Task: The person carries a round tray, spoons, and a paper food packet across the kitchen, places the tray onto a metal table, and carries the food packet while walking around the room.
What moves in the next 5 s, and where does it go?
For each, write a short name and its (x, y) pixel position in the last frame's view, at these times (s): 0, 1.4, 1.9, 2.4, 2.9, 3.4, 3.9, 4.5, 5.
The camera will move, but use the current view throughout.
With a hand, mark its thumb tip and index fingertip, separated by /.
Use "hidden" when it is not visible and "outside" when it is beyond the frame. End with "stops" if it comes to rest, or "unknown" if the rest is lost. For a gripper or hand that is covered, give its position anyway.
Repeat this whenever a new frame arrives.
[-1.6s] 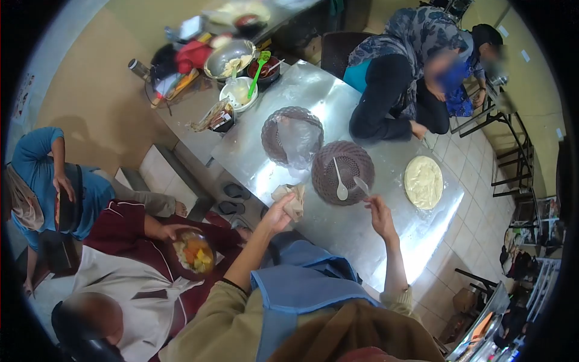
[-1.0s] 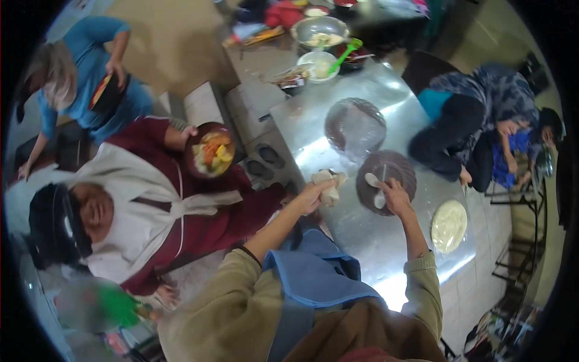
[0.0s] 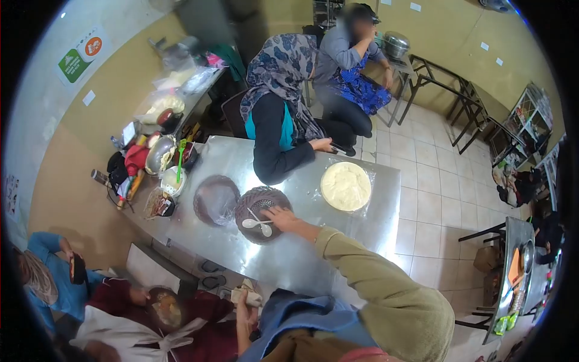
crumpled paper food packet: (247, 295) (251, 304) (256, 298) (249, 295) (229, 264) (209, 227) (209, 220) (203, 228) (246, 233)
white plastic spoons: (257, 224) (255, 223) (263, 229) (256, 220) (425, 214) (477, 279) (451, 301) (448, 289) (429, 262)
round brown woven tray with plastic liner: (217, 201) (217, 201) (217, 201) (217, 201) (217, 201) (217, 201) (218, 198) (223, 203) (266, 215)
left hand: (245, 292)/(248, 287) (250, 299)/(252, 294) (254, 294)/(256, 288) (246, 291)/(249, 284) (221, 258)/(225, 251) (202, 221)/(207, 220) (205, 211)/(208, 211) (203, 221)/(207, 220) (247, 226)/(248, 226)
right hand: (275, 224)/(262, 212) (271, 219)/(255, 215) (271, 222)/(265, 219) (272, 221)/(270, 217) (418, 232)/(419, 229) (467, 279)/(466, 279) (440, 300)/(445, 297) (438, 291)/(440, 290) (421, 270)/(422, 266)

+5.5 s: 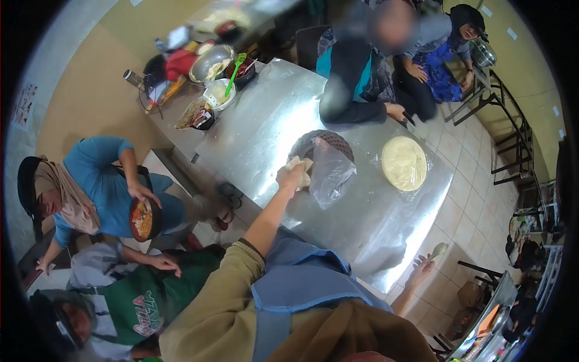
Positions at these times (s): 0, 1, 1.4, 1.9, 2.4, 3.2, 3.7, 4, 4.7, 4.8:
crumpled paper food packet: (299, 171) (239, 143) (212, 150) (248, 160) (295, 183) (308, 191) (326, 206) (304, 191) (222, 180) (217, 180)
white plastic spoons: (437, 252) (355, 230) (359, 248) (391, 251) (384, 227) (369, 219) (377, 226) (383, 215) (304, 184) (297, 185)
round brown woven tray with plastic liner: (321, 160) (265, 135) stops
left hand: (302, 166)/(297, 167) (241, 137)/(247, 138) (217, 141)/(223, 145) (250, 153)/(256, 146) (301, 176)/(305, 177) (316, 187)/(318, 187) (333, 209)/(336, 206) (311, 184)/(315, 183) (223, 171)/(228, 170) (218, 171)/(223, 170)
right hand: (427, 259)/(429, 254) (348, 240)/(352, 239) (349, 260)/(353, 258) (379, 264)/(383, 261) (369, 241)/(374, 239) (358, 228)/(359, 232) (369, 234)/(370, 232) (373, 224)/(371, 222) (303, 192)/(304, 195) (296, 192)/(297, 196)

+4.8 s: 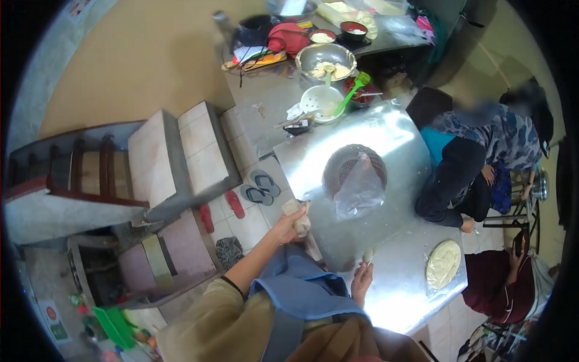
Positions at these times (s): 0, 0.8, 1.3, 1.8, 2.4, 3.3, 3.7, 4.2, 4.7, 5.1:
crumpled paper food packet: (297, 216) (295, 244) (293, 260) (257, 248) (178, 255) (165, 314) (198, 327) (265, 307) (340, 339) (358, 351)
white plastic spoons: (368, 257) (368, 274) (376, 282) (331, 261) (250, 208) (167, 229) (182, 269) (206, 315) (261, 346) outside
left hand: (304, 209)/(307, 208) (302, 234)/(306, 234) (296, 250)/(300, 250) (253, 238)/(258, 237) (174, 248)/(177, 246) (159, 313)/(162, 312) (193, 331)/(195, 329) (269, 315)/(267, 314) (341, 347)/(340, 344) (362, 357)/(361, 353)
right hand: (365, 264)/(362, 265) (366, 281)/(363, 281) (369, 294)/(369, 292) (330, 270)/(328, 268) (253, 216)/(254, 216) (169, 229)/(172, 229) (165, 249)/(168, 248) (200, 308)/(203, 307) (257, 344)/(258, 340) (270, 357)/(270, 354)

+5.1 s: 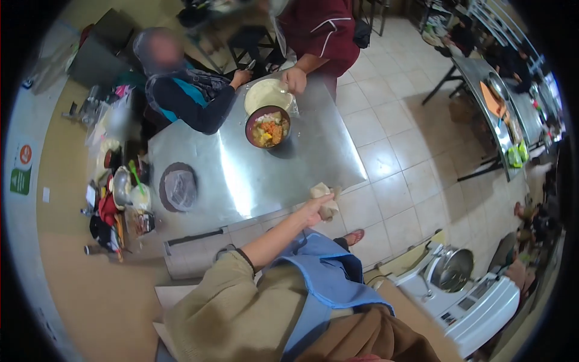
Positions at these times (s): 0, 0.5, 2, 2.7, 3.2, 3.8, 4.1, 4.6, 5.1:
crumpled paper food packet: (324, 200) (348, 194) (449, 118) (479, 115) (519, 150) (529, 163) (534, 179) (540, 207) (537, 219)
white plastic spoons: (387, 269) (444, 221) hidden (476, 213) (485, 235) (497, 238) (495, 246) (502, 276) (504, 279)
left hand: (332, 195)/(333, 195) (353, 185)/(355, 187) (452, 112)/(451, 115) (482, 113)/(482, 116) (521, 150)/(520, 153) (533, 165)/(531, 167) (537, 180)/(534, 181) (541, 207)/(539, 209) (538, 221)/(537, 222)
right hand: (369, 292)/(367, 291) (440, 228)/(437, 228) (475, 196)/(472, 197) (473, 209)/(470, 210) (485, 230)/(481, 230) (497, 236)/(495, 234) (496, 243)/(493, 241) (503, 273)/(500, 272) (505, 276)/(503, 275)

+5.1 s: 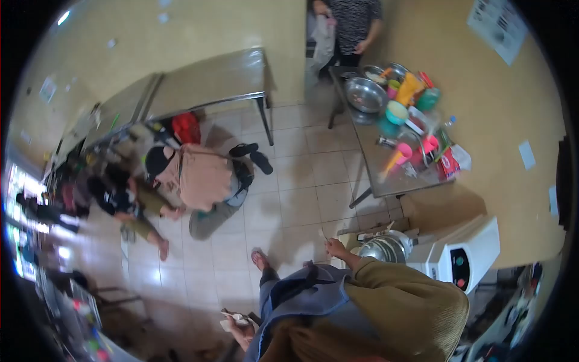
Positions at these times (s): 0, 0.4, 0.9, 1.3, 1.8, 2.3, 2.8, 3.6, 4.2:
crumpled paper food packet: (237, 322) (174, 253) (195, 198) (191, 190) (166, 156) (166, 148) (184, 142) (242, 93) (299, 46)
white plastic spoons: (323, 236) (329, 244) (318, 263) (320, 203) (295, 221) (271, 238) (249, 252) (326, 162) (335, 81)
left hand: (228, 316)/(230, 313) (170, 244)/(173, 242) (193, 186)/(198, 186) (195, 180)/(199, 181) (171, 150)/(174, 150) (171, 142)/(174, 144) (188, 138)/(192, 140) (247, 90)/(250, 91) (302, 43)/(303, 47)
right hand: (325, 243)/(326, 245) (324, 251)/(322, 252) (306, 267)/(307, 270) (314, 211)/(312, 212) (262, 243)/(260, 245) (247, 257)/(246, 258) (241, 250)/(241, 250) (321, 166)/(321, 171) (333, 83)/(331, 86)

